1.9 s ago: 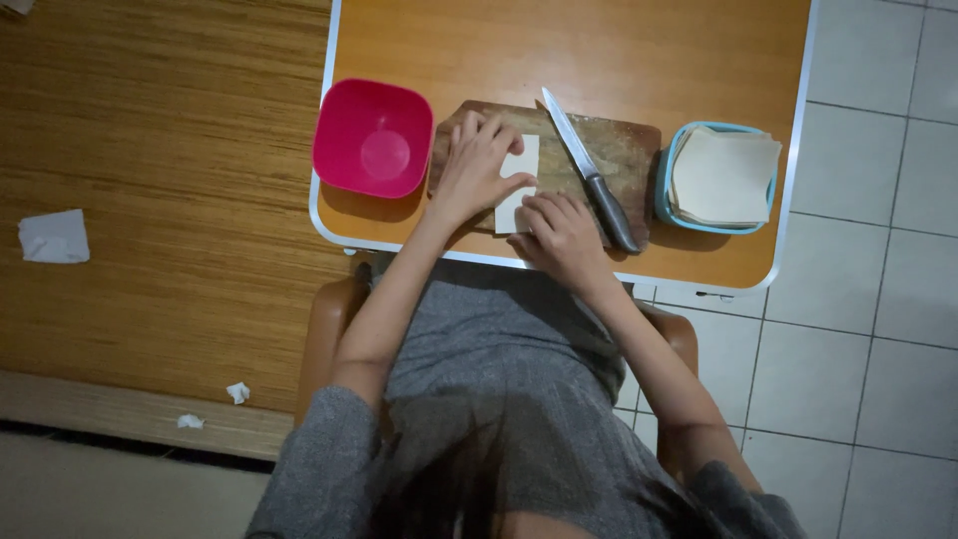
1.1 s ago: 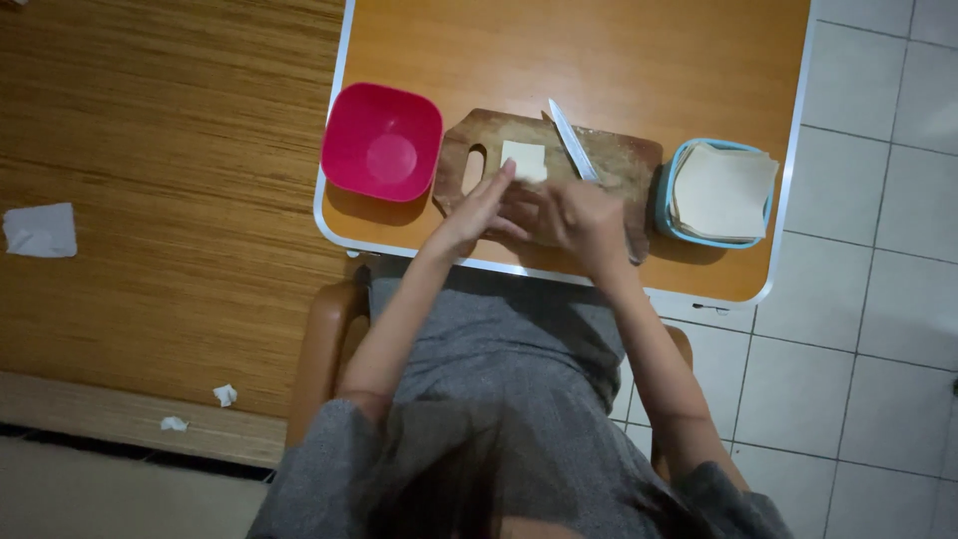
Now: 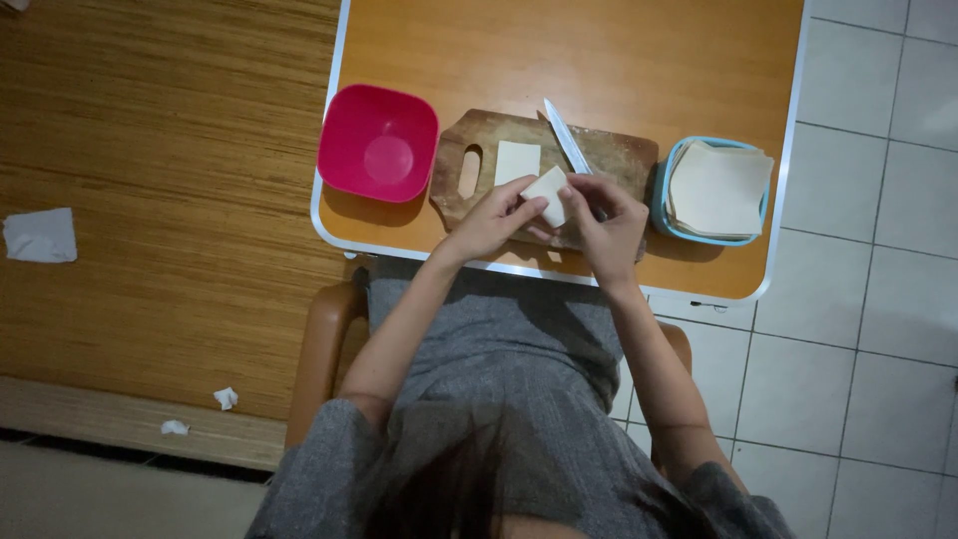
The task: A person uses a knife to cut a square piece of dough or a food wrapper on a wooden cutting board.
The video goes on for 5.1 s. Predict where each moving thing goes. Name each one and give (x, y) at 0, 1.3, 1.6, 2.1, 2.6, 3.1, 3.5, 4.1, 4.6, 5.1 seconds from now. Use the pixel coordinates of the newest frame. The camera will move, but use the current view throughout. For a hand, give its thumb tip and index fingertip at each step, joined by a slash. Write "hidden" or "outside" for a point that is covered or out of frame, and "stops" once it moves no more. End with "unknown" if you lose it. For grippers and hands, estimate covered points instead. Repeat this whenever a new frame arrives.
black-handled kitchen knife: (581, 168) (581, 168) (581, 168) (581, 168) (591, 177) (596, 175) (595, 206) (589, 206) (574, 183) (575, 183)
folded pale dough wrapper: (548, 196) (559, 191) (553, 180) (542, 185) (501, 153) (502, 146) (499, 130) (508, 135) (533, 152) (535, 158)
left hand: (544, 201)/(558, 194) (552, 202)/(543, 202) (541, 186)/(539, 183) (536, 183)/(533, 188) (487, 151)/(496, 166) (486, 144)/(499, 153) (484, 133)/(494, 137) (493, 139)/(503, 142) (521, 154)/(528, 149) (524, 159)/(532, 158)
right hand: (566, 191)/(570, 180) (558, 183)/(563, 181) (555, 186)/(568, 171) (544, 205)/(546, 199) (582, 214)/(605, 186) (597, 214)/(615, 205) (604, 241)/(625, 234) (596, 240)/(618, 231) (583, 221)/(602, 204) (582, 218)/(602, 204)

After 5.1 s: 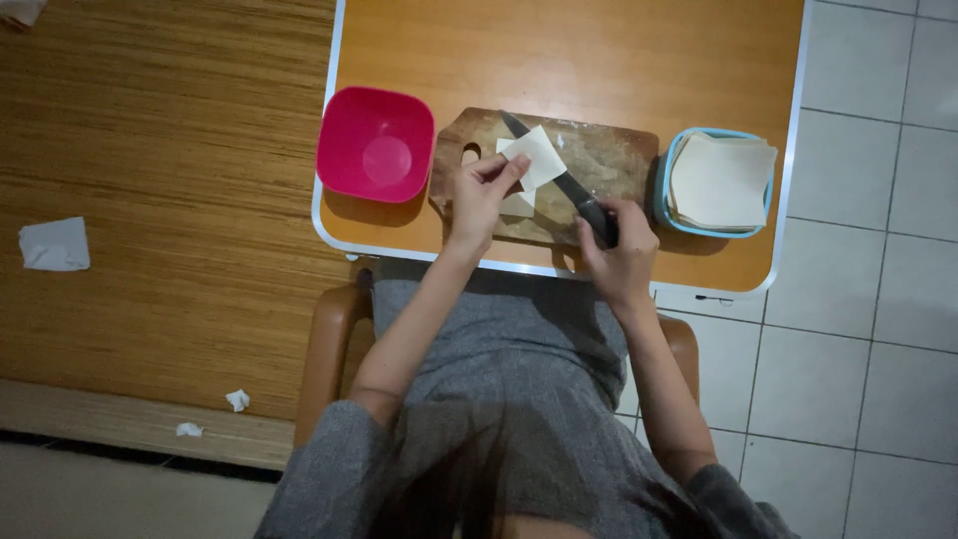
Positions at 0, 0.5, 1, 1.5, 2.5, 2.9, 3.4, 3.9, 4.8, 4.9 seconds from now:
left hand: (522, 161)/(530, 159) (518, 160)/(527, 159) (513, 162)/(522, 163) (512, 161)/(520, 166) (508, 160)/(515, 157) (507, 161)/(514, 161) (506, 157)/(512, 170) (511, 159)/(516, 170) (507, 162)/(513, 167) (514, 167)/(522, 166)

